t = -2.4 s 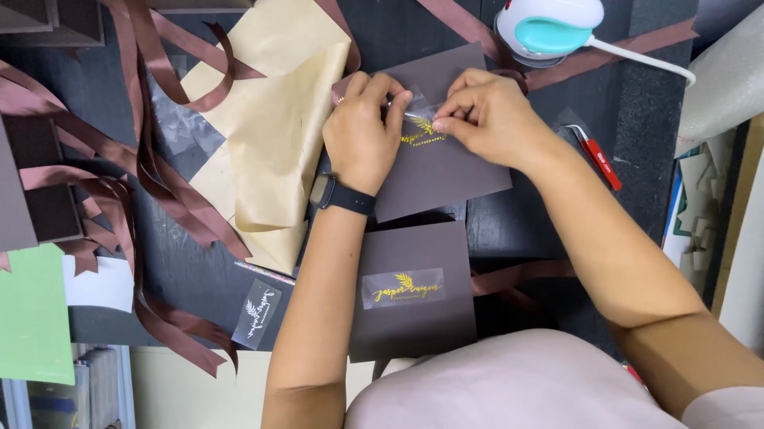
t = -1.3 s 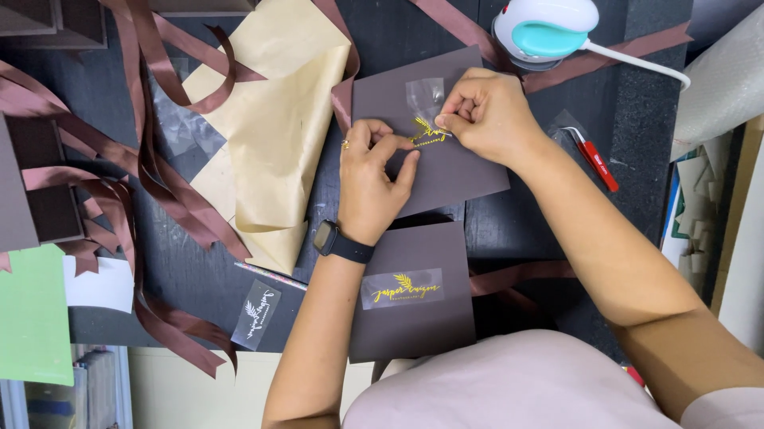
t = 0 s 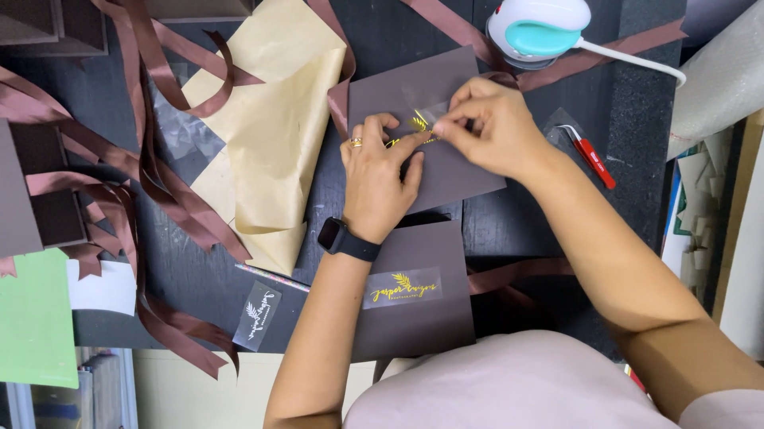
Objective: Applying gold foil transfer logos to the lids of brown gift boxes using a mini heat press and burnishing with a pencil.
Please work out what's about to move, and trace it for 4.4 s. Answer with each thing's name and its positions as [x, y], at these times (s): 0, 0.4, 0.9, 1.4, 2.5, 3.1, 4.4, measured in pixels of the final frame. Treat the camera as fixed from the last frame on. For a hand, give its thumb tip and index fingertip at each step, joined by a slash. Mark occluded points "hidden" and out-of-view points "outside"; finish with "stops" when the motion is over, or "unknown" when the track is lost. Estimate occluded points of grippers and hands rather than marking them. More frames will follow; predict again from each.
clear plastic transfer film: [427, 112] [422, 123] [425, 121] [417, 100] [422, 95] [419, 93] [415, 110]
left hand: [416, 156]/[429, 131] [419, 157]/[417, 147] [420, 157]/[424, 136] [419, 157]/[430, 138] [421, 164]/[435, 134] [423, 166]/[435, 134] [430, 167]/[437, 131]

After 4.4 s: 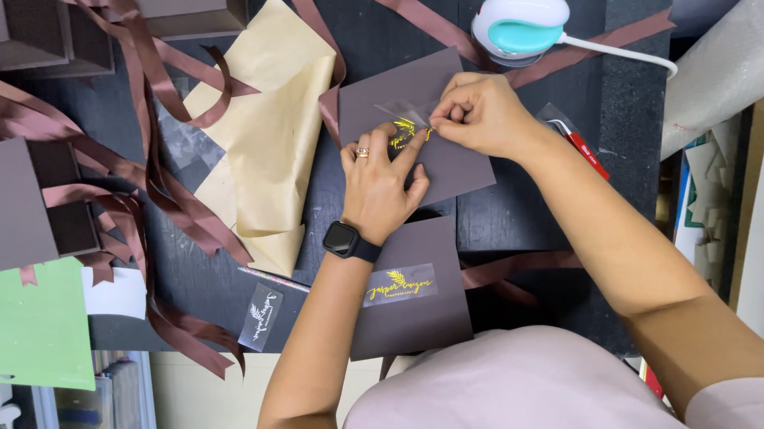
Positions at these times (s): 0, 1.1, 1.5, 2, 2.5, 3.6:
clear plastic transfer film: [403, 112] [402, 111] [401, 98] [404, 95] [441, 75] [178, 140]
left hand: [420, 166]/[424, 131] [424, 169]/[429, 133] [423, 170]/[426, 131] [422, 169]/[427, 132] [427, 165]/[419, 122] [185, 169]/[165, 150]
right hand: [433, 122]/[431, 124] [434, 121]/[434, 125] [432, 117]/[435, 123] [434, 112]/[437, 118] [465, 88]/[464, 93] [478, 130]/[477, 137]

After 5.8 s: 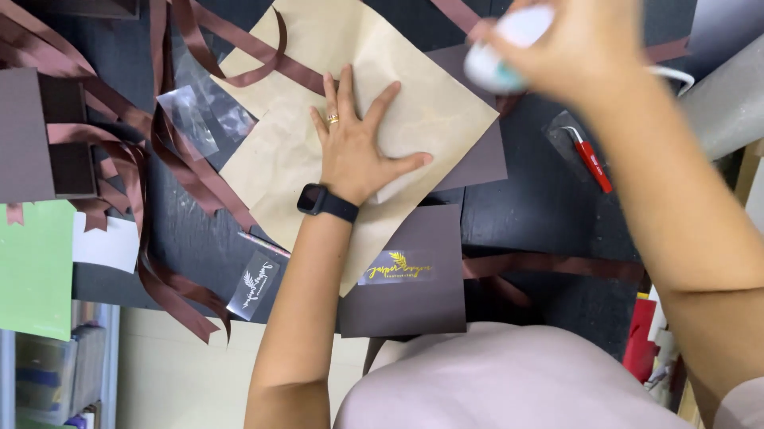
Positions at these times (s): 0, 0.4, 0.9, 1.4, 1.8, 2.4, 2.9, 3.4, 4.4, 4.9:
tan parchment paper sheet: [352, 131] [327, 140] stops
white and teal mini heat press: hidden [436, 112] [435, 103] [460, 89] [477, 108] [465, 108] [437, 108] [448, 102] [437, 119] [441, 103]
left hand: [431, 163]/[398, 86] [428, 167]/[392, 83] [429, 166]/[391, 85] [430, 167]/[392, 83] [427, 166]/[390, 82] [428, 167]/[390, 84] [430, 166]/[390, 82] [430, 167]/[392, 84] [428, 167]/[387, 86] [430, 168]/[383, 82]

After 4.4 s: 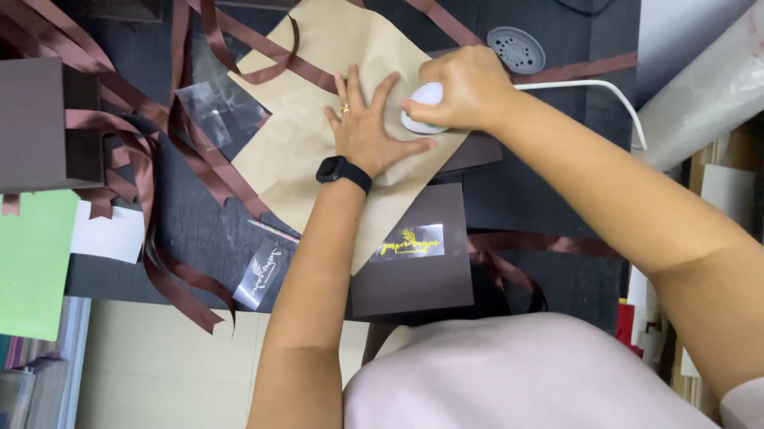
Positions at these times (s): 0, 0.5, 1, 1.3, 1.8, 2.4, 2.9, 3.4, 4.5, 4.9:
brown gift box with gold logo and ribbon: [477, 151] [477, 151] [477, 151] [477, 151] [477, 151] [433, 104] [432, 108] [437, 113] [410, 92] [395, 115]
tan parchment paper sheet: [341, 124] [341, 124] [360, 111] [342, 102] [300, 103] stops
white and teal mini heat press: [439, 106] [441, 92] [545, 32] [526, 40] [531, 38] [538, 34] stops
left hand: [434, 145]/[396, 73] [436, 145]/[393, 70] [439, 177]/[422, 160] [370, 131]/[372, 142] [259, 140]/[222, 118] [391, 154]/[366, 127] [403, 165]/[378, 121] [404, 176]/[380, 117] [382, 165]/[322, 103] [330, 174]/[263, 125]
right hand: [406, 96]/[438, 87] [411, 94]/[442, 86] [517, 12]/[549, 11] [501, 15]/[531, 13] unknown

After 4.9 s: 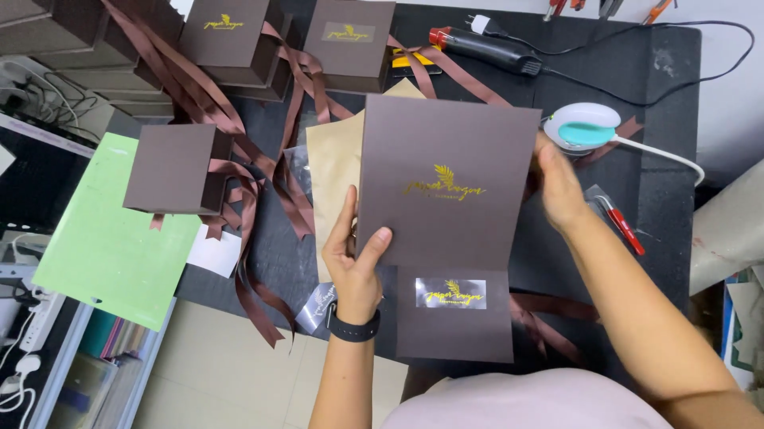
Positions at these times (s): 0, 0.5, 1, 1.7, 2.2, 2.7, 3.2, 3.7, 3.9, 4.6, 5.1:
brown gift box with gold logo and ribbon: [445, 185] [384, 171] [229, 86] [212, 17] stops
brown gift box with film-covered gold logo: [349, 40] [349, 40] [349, 40] [349, 40] [349, 40] [352, 39] [334, 37] [338, 36] [336, 37] [359, 36] [471, 166]
left hand: [387, 227]/[343, 187] [316, 206]/[301, 172] [188, 125]/[193, 123] [175, 33]/[192, 36] [363, 71]/[358, 73] [335, 61]/[302, 68] [322, 69]/[295, 75] [311, 70]/[302, 83] [327, 70]/[312, 69] [331, 82]/[307, 74] [452, 199]/[427, 166]
right hand: [533, 145]/[515, 134] [570, 199]/[514, 134] [440, 236]/[418, 228] [459, 217]/[445, 198] [421, 108]/[417, 111] [372, 71]/[384, 60] [364, 80]/[372, 79] [350, 72]/[365, 83] [350, 75]/[360, 83] [415, 89]/[427, 93] [511, 196]/[523, 165]

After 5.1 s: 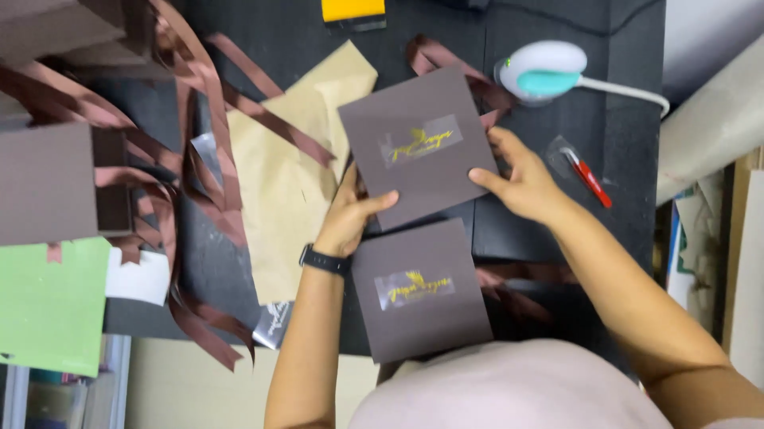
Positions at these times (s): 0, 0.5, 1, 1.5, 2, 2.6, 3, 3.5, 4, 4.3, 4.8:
left hand: [400, 190]/[367, 147] [403, 177]/[390, 126] [396, 168]/[399, 125] [389, 155]/[401, 123] [402, 152]/[412, 150] [408, 158]/[413, 158] [408, 160]/[414, 158] [388, 154]/[417, 134] [405, 146]/[409, 142] [403, 159]/[411, 149] [319, 147]/[303, 132]
right hand: [469, 174]/[479, 132] [467, 149]/[459, 132] [468, 154]/[456, 128] [469, 153]/[453, 118] [468, 153]/[453, 117] [467, 153]/[451, 126] [467, 153]/[453, 133] [466, 152]/[453, 134] [466, 152]/[453, 134] [473, 156]/[439, 156] [465, 164]/[443, 164]

